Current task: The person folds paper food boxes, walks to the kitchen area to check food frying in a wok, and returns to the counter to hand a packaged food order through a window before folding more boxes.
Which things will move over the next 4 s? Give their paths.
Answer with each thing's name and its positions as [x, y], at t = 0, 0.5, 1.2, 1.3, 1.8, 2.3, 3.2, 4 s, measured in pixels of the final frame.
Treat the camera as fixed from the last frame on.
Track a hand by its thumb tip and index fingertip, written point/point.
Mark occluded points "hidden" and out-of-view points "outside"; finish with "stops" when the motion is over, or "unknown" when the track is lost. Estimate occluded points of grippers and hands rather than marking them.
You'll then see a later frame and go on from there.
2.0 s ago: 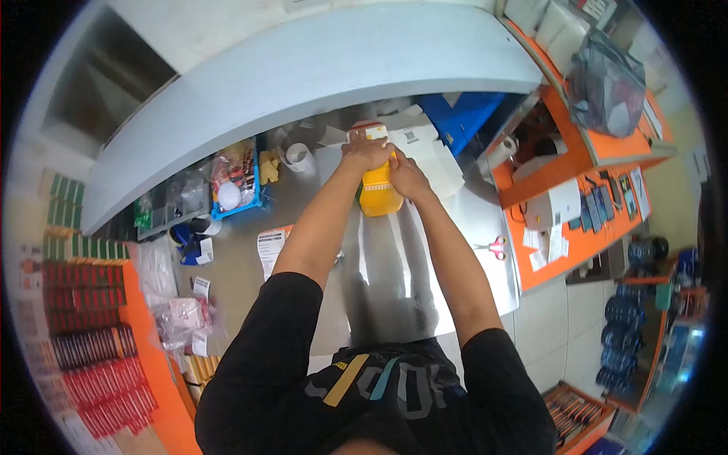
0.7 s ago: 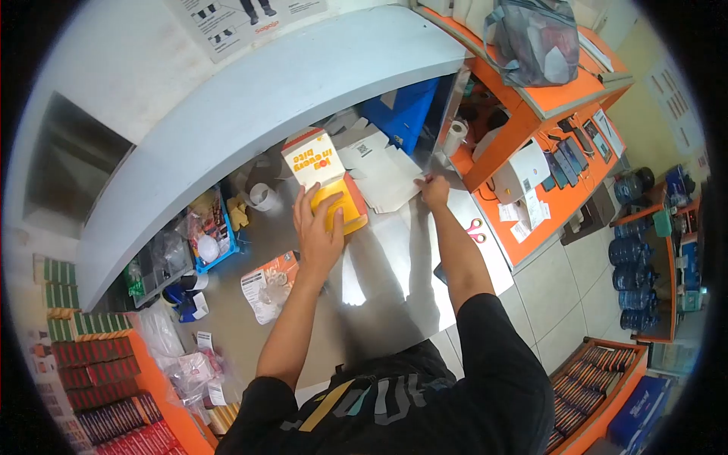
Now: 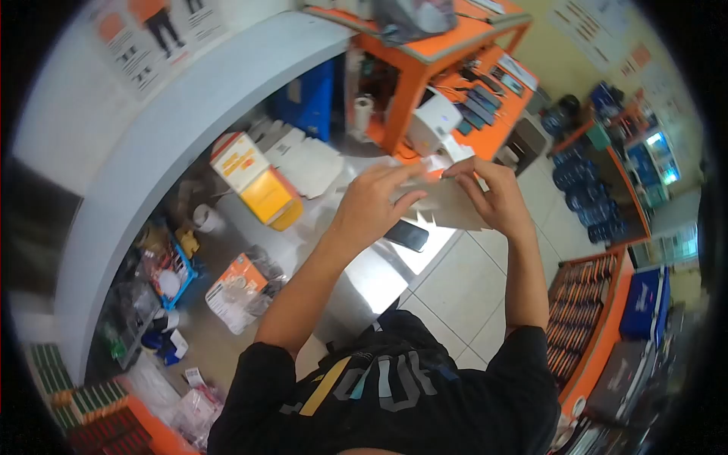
yellow and white paper food box: [441, 198] [532, 243] [586, 289] [585, 297] [572, 307] [545, 314] [552, 298] [553, 306]
left hand: [418, 191]/[418, 170] [543, 244]/[540, 228] [588, 299]/[592, 286] [587, 300]/[591, 287] [577, 300]/[583, 289] [558, 281]/[558, 272] [567, 303]/[563, 297] [566, 313]/[564, 307]
right hand: [459, 180]/[452, 170] [558, 249]/[555, 239] [584, 298]/[586, 294] [584, 301]/[586, 299] [573, 298]/[574, 291] [578, 299]/[582, 287] [580, 305]/[580, 301] [577, 313]/[576, 310]

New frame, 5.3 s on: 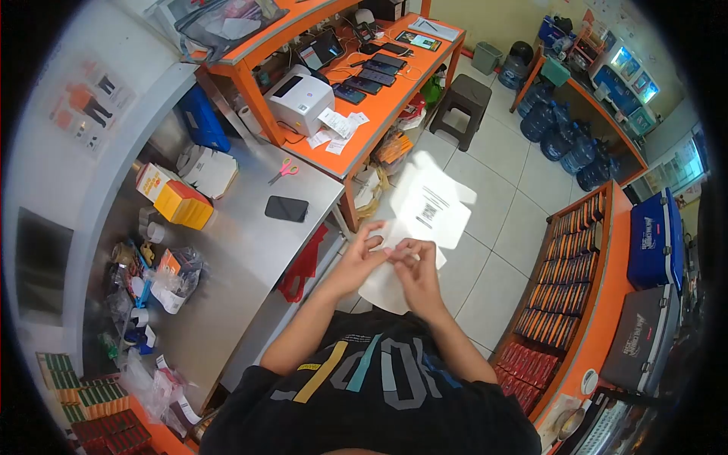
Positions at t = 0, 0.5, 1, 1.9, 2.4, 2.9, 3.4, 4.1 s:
yellow and white paper food box: [412, 232] [425, 264] [429, 261] [408, 286] [392, 255] [366, 240] [355, 262] [336, 270]
left hand: [388, 247]/[386, 221] [383, 240]/[387, 226] [392, 251]/[393, 234] [397, 266]/[391, 241] [364, 243]/[361, 231] [378, 245]/[365, 221] [373, 255]/[371, 247] [357, 264]/[352, 249]
right hand: [397, 260]/[408, 248] [404, 261]/[406, 247] [407, 253]/[402, 245] [397, 285]/[398, 257] [422, 259]/[441, 241] [397, 259]/[398, 240] [397, 245]/[404, 242] [387, 258]/[387, 256]

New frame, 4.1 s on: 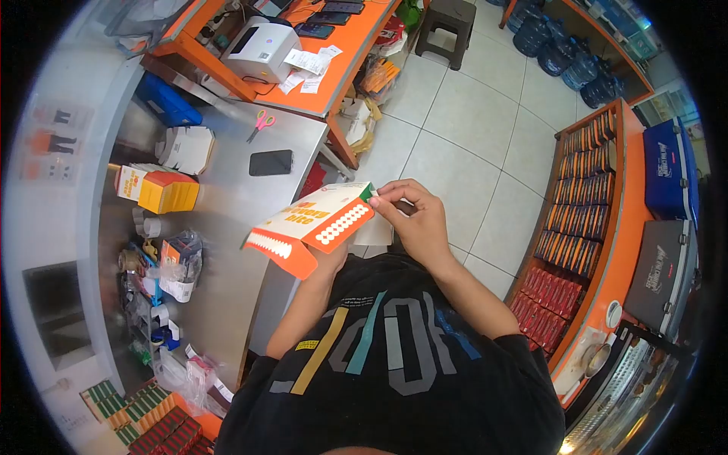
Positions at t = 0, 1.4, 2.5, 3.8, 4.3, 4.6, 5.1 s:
yellow and white paper food box: [324, 222] [351, 213] [341, 225] [343, 248] [338, 248] [331, 238] [345, 215]
left hand: [348, 209]/[341, 193] [319, 182]/[317, 169] [351, 204]/[344, 191] [353, 216]/[348, 205] [348, 217]/[345, 206] [346, 212]/[346, 202] [343, 196]/[325, 188]
right hand: [377, 199]/[378, 196] [385, 211]/[385, 184] [365, 195]/[365, 189] [363, 207]/[370, 204] [357, 212]/[364, 206] [359, 214]/[361, 200] [387, 181]/[393, 174]

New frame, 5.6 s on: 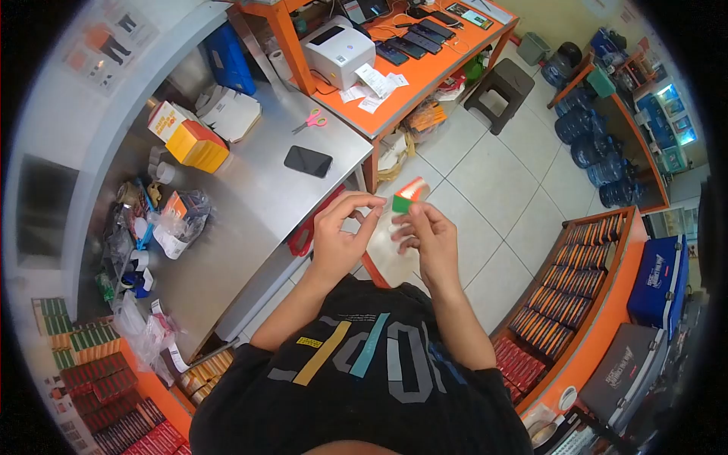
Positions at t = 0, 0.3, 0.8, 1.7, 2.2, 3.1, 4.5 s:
yellow and white paper food box: [392, 232] [373, 218] [317, 157] [300, 149] [291, 170] [273, 144] [183, 138]
left hand: [377, 207]/[377, 196] [354, 187]/[353, 179] [294, 134]/[293, 124] [295, 134]/[291, 117] [288, 116]/[294, 117] [265, 138]/[267, 126] [186, 123]/[188, 116]
right hand: [408, 207]/[402, 210] [377, 193]/[380, 189] [312, 143]/[317, 140] [294, 134]/[291, 125] [313, 127]/[312, 133] [294, 141]/[298, 122] [177, 151]/[181, 122]

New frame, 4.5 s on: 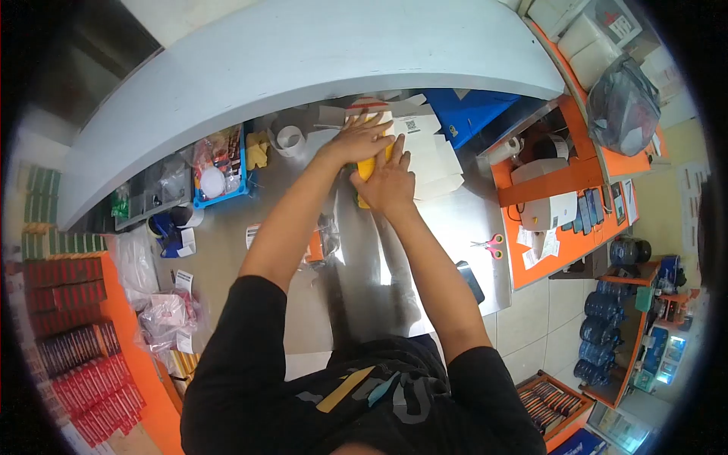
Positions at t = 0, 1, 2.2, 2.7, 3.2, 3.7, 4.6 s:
yellow and white paper food box: [430, 158] [423, 156] [520, 356] [550, 353] [551, 354] [553, 358] [560, 372]
left hand: [389, 138]/[389, 120] [410, 226]/[416, 207] [529, 355]/[547, 348] [557, 365]/[563, 356] [559, 367]/[571, 361] [556, 370]/[569, 368] [557, 380]/[569, 374]
right hand: [357, 170]/[389, 134] [450, 159]/[456, 162] [540, 362]/[545, 357] [559, 373]/[565, 370] [576, 363]/[573, 354] [575, 364]/[571, 356] [557, 384]/[561, 381]

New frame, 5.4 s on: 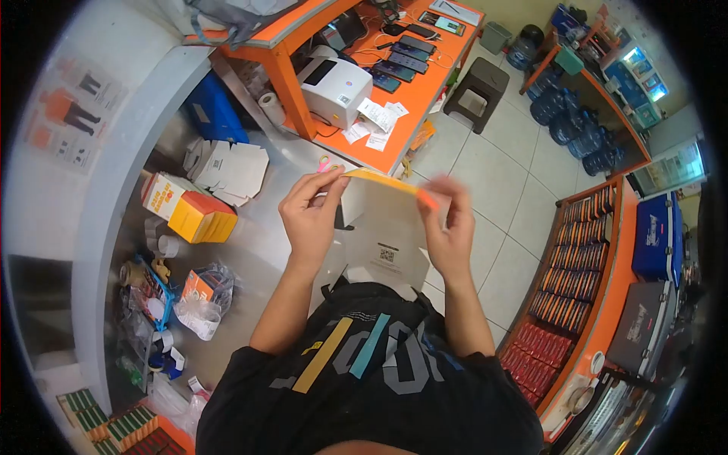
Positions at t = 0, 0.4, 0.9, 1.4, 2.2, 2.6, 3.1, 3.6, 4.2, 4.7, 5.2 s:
yellow and white paper food box: [388, 232] [398, 227] [430, 215] [429, 218] [304, 203] [316, 229] [315, 231] [367, 250] [427, 251] [398, 241] [362, 224]
left hand: [347, 178]/[344, 167] [398, 187]/[397, 181] [444, 221]/[442, 212] [452, 230]/[455, 220] [322, 232]/[308, 214] [301, 257]/[294, 234] [266, 245]/[263, 233] [315, 240]/[312, 229] [378, 235]/[375, 220] [360, 238]/[356, 221] [323, 224]/[315, 222]
right hand: [434, 192]/[458, 179] [426, 208]/[426, 190] [462, 223]/[463, 214] [466, 235]/[466, 231] [338, 280]/[323, 282] [308, 224]/[311, 222] [289, 246]/[289, 235] [364, 245]/[338, 225] [393, 250]/[390, 224] [378, 246]/[375, 229] [387, 215]/[390, 201]

